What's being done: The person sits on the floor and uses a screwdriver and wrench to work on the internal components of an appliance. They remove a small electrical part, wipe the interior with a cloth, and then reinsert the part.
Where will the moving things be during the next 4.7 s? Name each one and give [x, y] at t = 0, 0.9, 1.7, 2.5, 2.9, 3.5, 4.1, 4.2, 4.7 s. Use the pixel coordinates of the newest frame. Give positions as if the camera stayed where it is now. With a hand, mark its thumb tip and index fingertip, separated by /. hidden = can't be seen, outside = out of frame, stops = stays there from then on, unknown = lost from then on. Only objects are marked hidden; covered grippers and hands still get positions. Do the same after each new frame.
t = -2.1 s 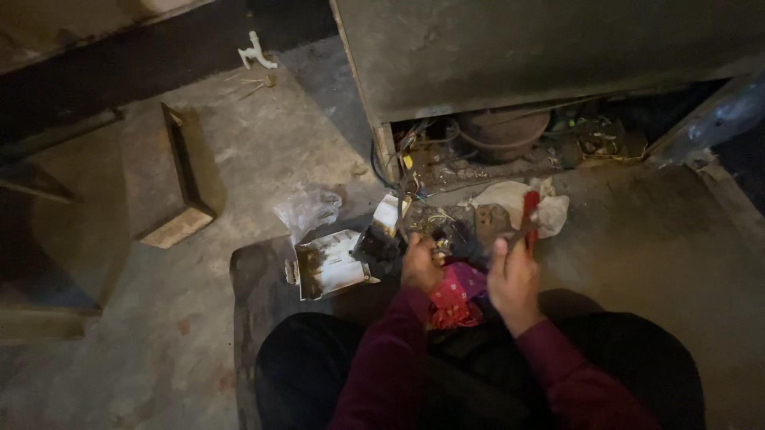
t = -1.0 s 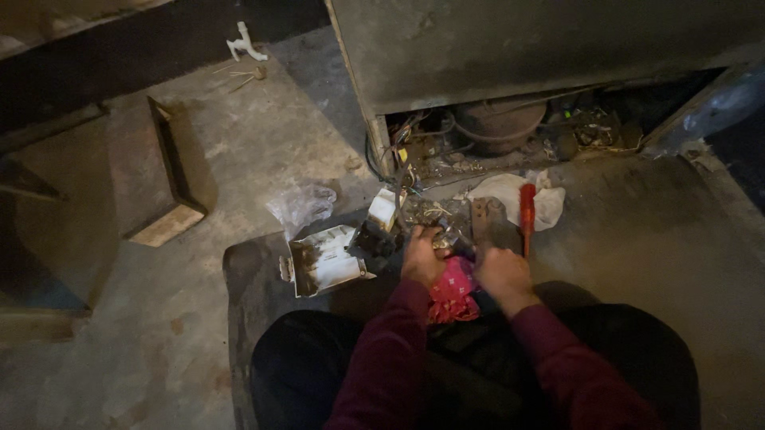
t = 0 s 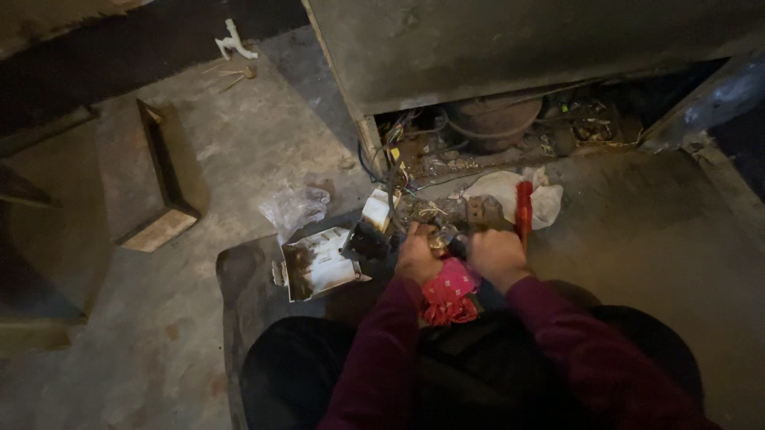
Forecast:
red-handled screwdriver: [524, 222] [524, 222] [524, 222] [524, 222] [524, 222] [495, 228] [534, 202] [537, 208] [504, 235]
small white electrical relay: [439, 241] [436, 240] [431, 239] [430, 234] [431, 233] [431, 235] [432, 238] [432, 240] [424, 232]
left hand: [441, 255]/[434, 229] [442, 249]/[432, 228] [437, 240]/[434, 223] [431, 230]/[431, 218] [432, 231]/[431, 217] [433, 235]/[430, 220] [445, 245]/[436, 225] [446, 245]/[435, 225] [433, 237]/[422, 219]
right hand: [471, 254]/[486, 254] [460, 238]/[471, 253] [465, 254]/[468, 249] [476, 244]/[479, 237] [517, 241]/[536, 225] [487, 244]/[501, 238] [524, 187]/[517, 192] [534, 187]/[520, 194] [474, 227]/[471, 222]

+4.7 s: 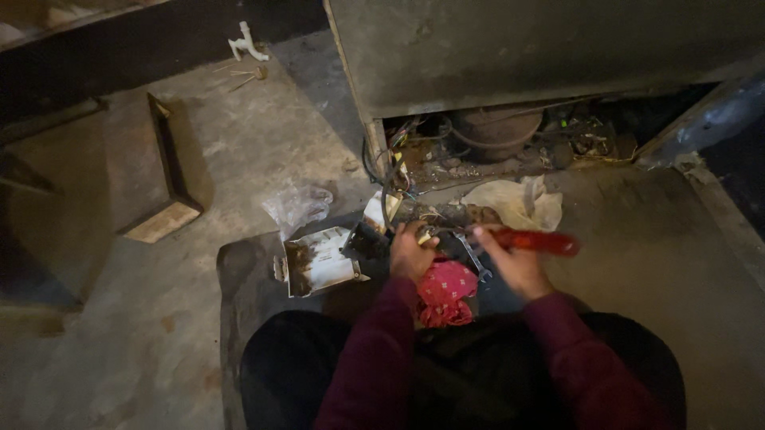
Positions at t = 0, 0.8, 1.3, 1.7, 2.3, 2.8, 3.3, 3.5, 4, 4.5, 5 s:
red-handled screwdriver: [508, 238] [471, 298] [479, 284] [474, 276] [480, 259] [469, 265] [472, 252] [455, 217] [457, 252] [467, 255] [474, 268]
right hand: [476, 233]/[472, 228] [467, 295]/[450, 271] [467, 285]/[463, 261] [476, 291]/[472, 268] [491, 274]/[489, 274] [478, 281]/[481, 281] [478, 272]/[476, 264] [476, 244]/[466, 230] [469, 272]/[473, 272] [482, 279]/[468, 237] [480, 274]/[486, 279]

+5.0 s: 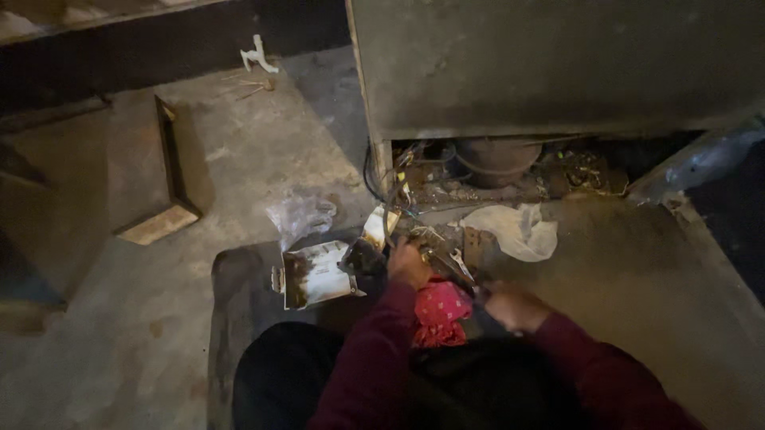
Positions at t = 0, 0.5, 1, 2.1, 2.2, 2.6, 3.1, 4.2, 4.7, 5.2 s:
red-handled screwdriver: [473, 285] [474, 268] [472, 280] [444, 289] [447, 293] [502, 252] [498, 249] [490, 216] [487, 223] [475, 198]
left hand: [433, 259]/[427, 238] [428, 256]/[422, 234] [437, 254]/[419, 230] [425, 258]/[418, 230] [424, 258]/[416, 228] [418, 263]/[412, 249] [417, 259]/[413, 254] [440, 279]/[438, 250] [446, 273]/[444, 226] [446, 242]/[435, 201]
right hand: [478, 291]/[483, 296] [484, 288]/[486, 285] [479, 285]/[486, 290] [440, 299]/[440, 309] [450, 298]/[451, 317] [507, 287]/[508, 263] [501, 269]/[509, 284] [491, 231]/[497, 214] [489, 235]/[498, 219] [476, 214]/[485, 215]

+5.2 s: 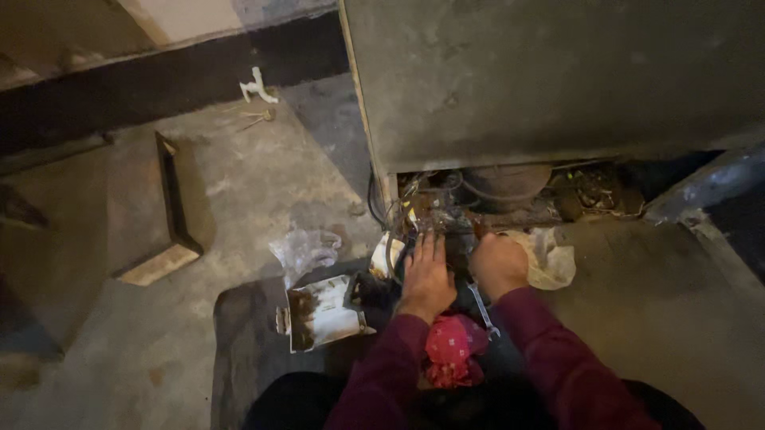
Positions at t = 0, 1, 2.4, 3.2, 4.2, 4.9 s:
red-handled screwdriver: [478, 227] [477, 228] [527, 258] [486, 243] [502, 243] [489, 223]
left hand: [450, 274]/[438, 231] [451, 278]/[442, 241] [455, 283]/[456, 247] [461, 287]/[455, 255] [474, 305]/[476, 281] [475, 328]/[482, 300]
right hand: [481, 243]/[489, 244] [478, 245]/[483, 229] [535, 279]/[557, 287] [502, 259]/[519, 262] [507, 247]/[525, 248] [503, 222]/[509, 225]

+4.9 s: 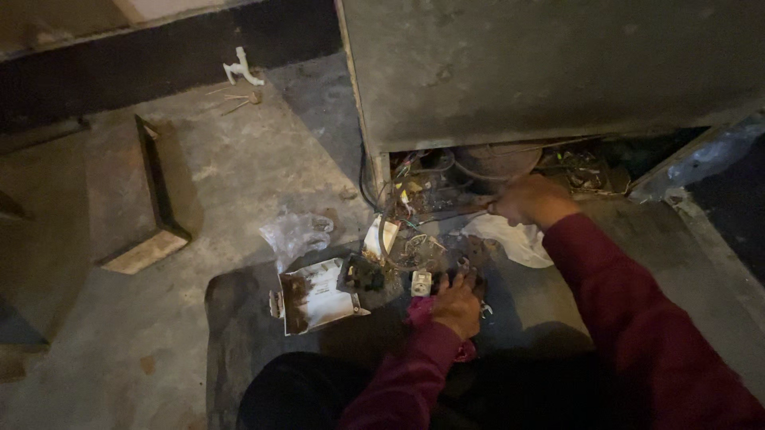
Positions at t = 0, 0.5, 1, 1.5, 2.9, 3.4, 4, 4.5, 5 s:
red-handled screwdriver: [484, 208] [569, 189] [561, 224] [573, 224] [647, 264] [634, 264] [641, 256] [649, 263] [641, 257]
left hand: [471, 313]/[479, 285] [478, 309]/[480, 283] [480, 310]/[483, 278] [461, 247]/[460, 208] [570, 219]/[590, 180] [580, 193]/[583, 186] stops
right hand: [498, 207]/[505, 210] [576, 201]/[585, 202] [560, 231]/[565, 225] [570, 232]/[576, 225] [645, 276]/[656, 271] [639, 275]/[643, 266] [644, 271]/[642, 273] [653, 275]/[653, 268] [647, 272]/[650, 266]

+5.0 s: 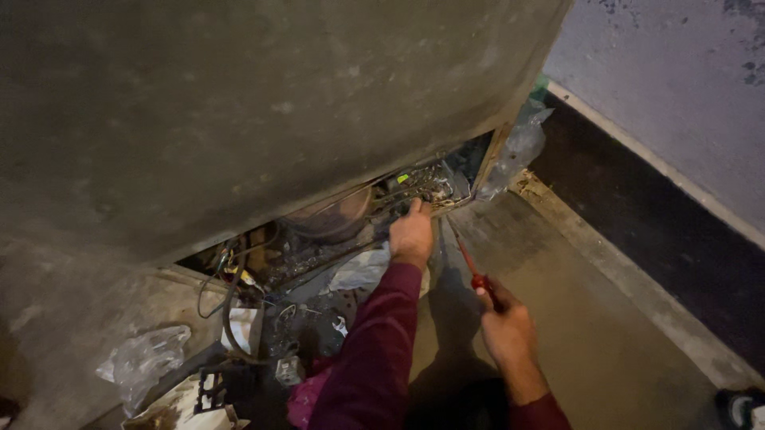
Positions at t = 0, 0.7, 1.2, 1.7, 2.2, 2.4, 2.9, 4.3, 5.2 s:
red-handled screwdriver: [476, 276] [480, 279] [473, 267] [459, 208] [457, 212] [444, 203] [466, 241] [469, 241] [462, 270]
left hand: [422, 219]/[425, 209] [422, 216]/[425, 211] [422, 218]/[425, 210] [413, 234]/[416, 226] [402, 252]/[400, 225] [409, 267]/[399, 240] [421, 266]/[401, 231] [423, 269]/[405, 235] [424, 302]/[413, 273]
right hand: [481, 292]/[489, 280] [481, 296]/[492, 284] [474, 279]/[491, 295] [464, 205]/[490, 199] [463, 208]/[475, 199] [465, 201]/[472, 194] [473, 250]/[483, 253] [478, 250]/[479, 245] [464, 288]/[475, 296]

